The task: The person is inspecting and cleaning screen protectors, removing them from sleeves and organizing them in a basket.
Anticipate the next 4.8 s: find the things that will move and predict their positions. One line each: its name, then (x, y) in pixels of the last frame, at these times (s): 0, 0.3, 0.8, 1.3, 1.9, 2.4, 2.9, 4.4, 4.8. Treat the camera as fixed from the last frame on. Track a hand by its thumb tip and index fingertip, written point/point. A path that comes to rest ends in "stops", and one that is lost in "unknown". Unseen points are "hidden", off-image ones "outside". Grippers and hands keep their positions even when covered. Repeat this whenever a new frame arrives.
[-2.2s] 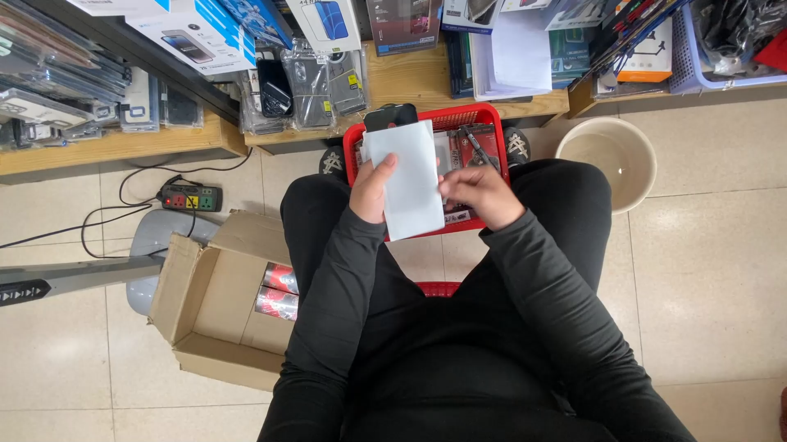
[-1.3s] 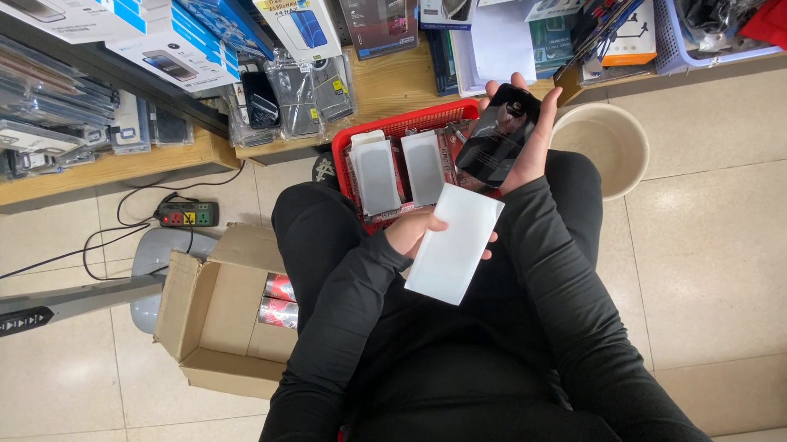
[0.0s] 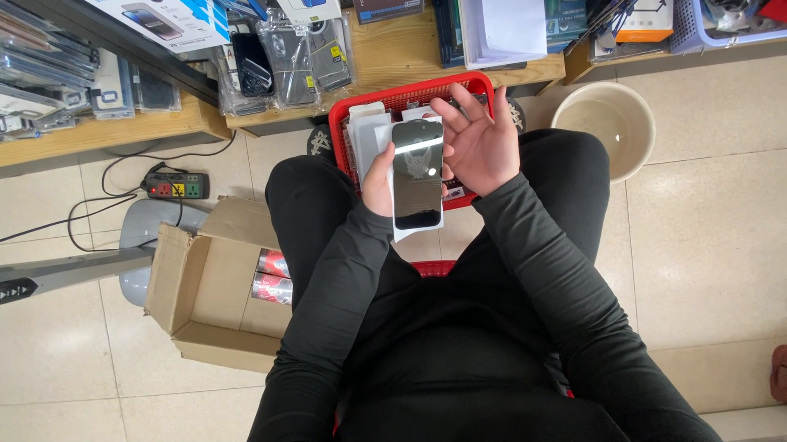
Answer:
black screen protector with eagle print: (417, 174) (417, 173) (408, 166) (399, 162) (355, 139) (393, 162) (402, 165) (385, 154) (416, 176)
white paper sleeve: (416, 187) (412, 187) (407, 183) (397, 176) (343, 150) (388, 178) (399, 181) (374, 169) (407, 193)
left hand: (392, 142)/(439, 135) (395, 141)/(440, 137) (381, 135)/(413, 127) (370, 129)/(408, 116) (312, 104)/(374, 92) (353, 119)/(403, 127) (377, 131)/(419, 129) (346, 119)/(407, 118) (376, 144)/(398, 136)
right hand: (502, 89)/(451, 90) (483, 98)/(442, 97) (426, 158)/(420, 105) (409, 182)/(394, 133) (376, 247)/(352, 209) (399, 202)/(376, 159) (420, 172)/(411, 114) (381, 223)/(357, 184) (411, 181)/(395, 133)

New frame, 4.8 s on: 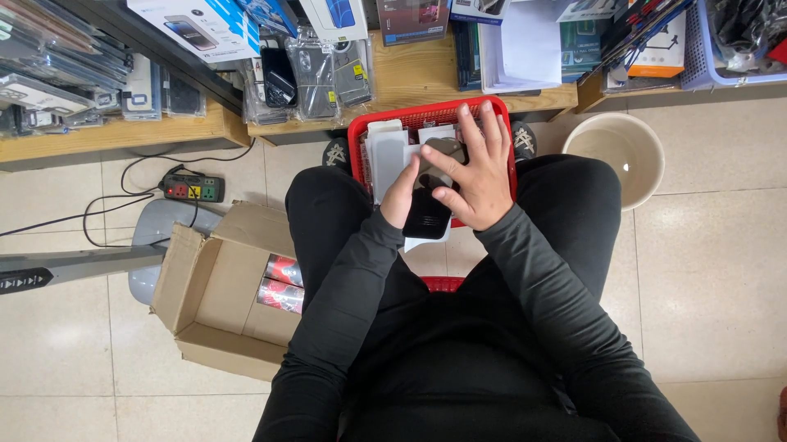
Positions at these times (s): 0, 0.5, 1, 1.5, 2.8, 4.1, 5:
black screen protector with eagle print: (432, 192) (434, 191) (429, 183) (421, 176) (373, 142) (400, 157) (444, 172)
white paper sleeve: (422, 207) (424, 207) (423, 198) (416, 187) (375, 172) (390, 177) (430, 170)
left hand: (395, 158)/(417, 152) (404, 154)/(430, 144) (405, 162)/(433, 139) (385, 159)/(411, 139) (330, 129)/(341, 103) (377, 134)/(372, 103) (464, 192)/(438, 120)
right hand: (432, 196)/(420, 149) (429, 195)/(429, 137) (446, 177)/(449, 121) (450, 176)/(440, 125) (411, 231)/(392, 188) (417, 233)/(397, 195) (460, 174)/(448, 129)

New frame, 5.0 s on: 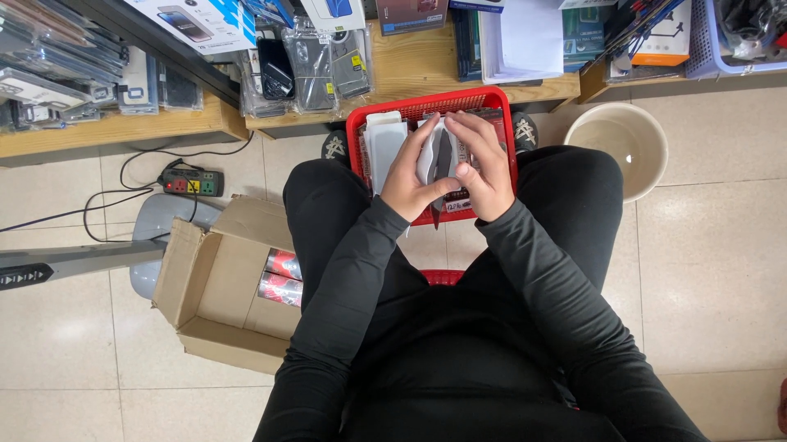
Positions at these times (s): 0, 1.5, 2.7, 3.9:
black screen protector with eagle print: (441, 166) (474, 171) stops
left hand: (462, 185)/(435, 112) (434, 151)/(423, 113) stops
right hand: (458, 167)/(446, 121) (518, 124)/(463, 106) stops

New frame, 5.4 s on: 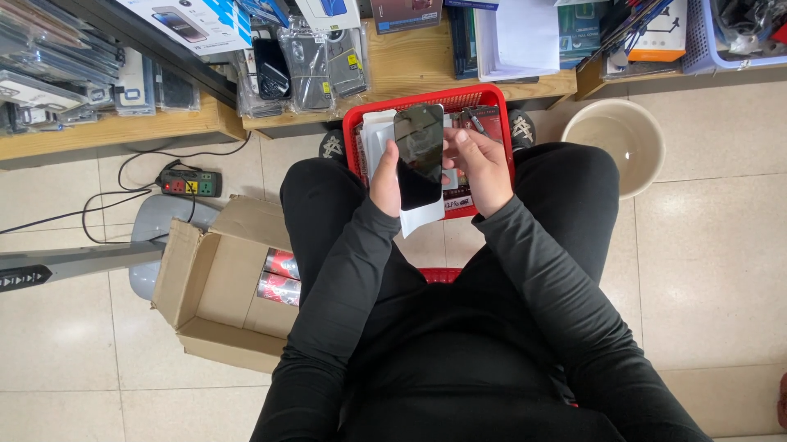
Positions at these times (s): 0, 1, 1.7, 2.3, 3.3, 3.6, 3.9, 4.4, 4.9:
black screen protector with eagle print: (419, 157) (422, 160) (426, 164) (491, 168) (505, 151) (477, 157) (462, 148) (459, 132) hidden
white paper sleeve: (418, 183) (417, 184) (423, 190) (439, 203) (451, 230) (452, 227) (447, 213) (446, 193) (439, 181)
left hand: (390, 138)/(437, 128) (400, 149)/(425, 134) (404, 138)/(451, 145) (454, 161)/(460, 190) (468, 199)/(473, 204) (474, 187)/(462, 203) (449, 160)/(454, 166) (436, 149)/(438, 152) (424, 140)/(428, 142)
right hand: (460, 133)/(440, 132) (445, 142)/(433, 140) (462, 137)/(445, 121) (547, 120)/(491, 97) (564, 97)/(512, 85) (524, 105)/(475, 97) (497, 118)/(459, 110) (490, 117)/(468, 117) (444, 149)/(446, 127)

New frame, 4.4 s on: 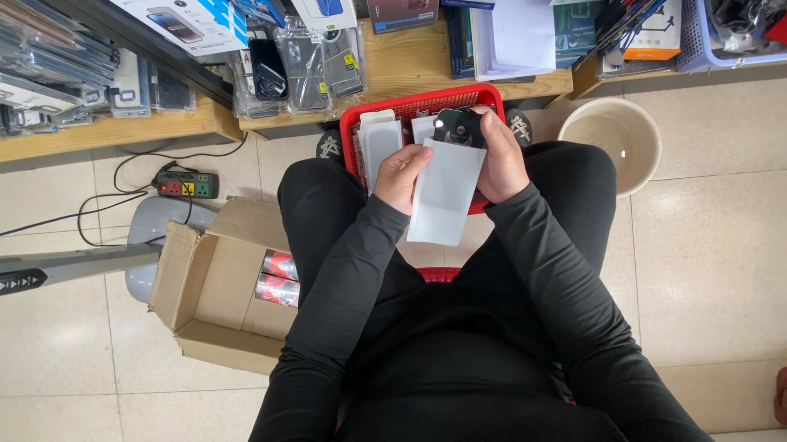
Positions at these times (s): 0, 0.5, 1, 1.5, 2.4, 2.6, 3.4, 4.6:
white paper sleeve: (444, 193) (436, 180) (431, 179) (413, 160) (450, 164) (452, 166) (396, 159) (378, 154)
left hand: (433, 149)/(435, 151) (421, 140)/(425, 141) (425, 143)/(425, 137) (400, 128)/(396, 126) (448, 160)/(436, 170) (452, 164)/(440, 173) (369, 114)/(370, 117) (466, 205)/(464, 191)
right hand: (487, 116)/(464, 117) (441, 149)/(443, 126) (440, 151)/(440, 141) (423, 181)/(424, 178) (481, 111)/(465, 128) (491, 105)/(474, 122) (417, 178)/(415, 185) (408, 178)/(424, 170)

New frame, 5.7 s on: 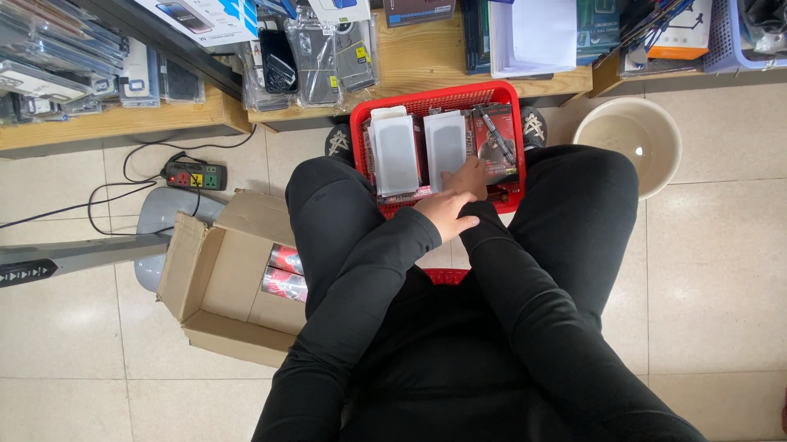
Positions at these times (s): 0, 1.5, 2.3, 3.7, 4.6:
white sleeve with screen protector inside: (446, 149) outside outside (401, 11) (395, 16)
left hand: (478, 217)/(476, 200) (477, 169)/(466, 160) (389, 57)/(455, 59) (410, 70)/(410, 36) (382, 69)/(442, 65)
right hand: (445, 173)/(469, 164) (433, 79)/(435, 87) (438, 101)/(425, 115) (416, 190)/(414, 196) (442, 156)/(430, 154)

